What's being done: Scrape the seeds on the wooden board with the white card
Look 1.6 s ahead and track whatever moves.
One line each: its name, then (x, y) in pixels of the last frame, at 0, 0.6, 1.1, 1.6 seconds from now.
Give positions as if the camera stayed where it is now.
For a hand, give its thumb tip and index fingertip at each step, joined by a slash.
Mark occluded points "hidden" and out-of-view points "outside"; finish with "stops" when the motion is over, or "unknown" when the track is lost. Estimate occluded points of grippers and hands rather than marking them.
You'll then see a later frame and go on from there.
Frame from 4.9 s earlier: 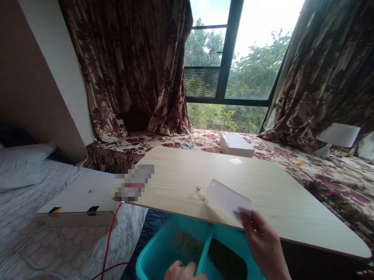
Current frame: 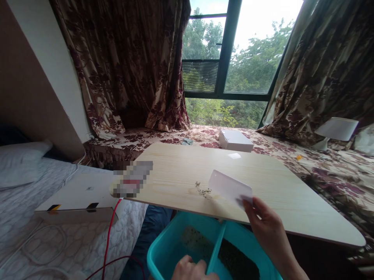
white plastic card: (230, 189) (237, 193) (231, 191) (239, 196)
right hand: (243, 201)/(239, 197) (251, 201)/(247, 198) (245, 195)/(241, 194) (256, 203)/(251, 201)

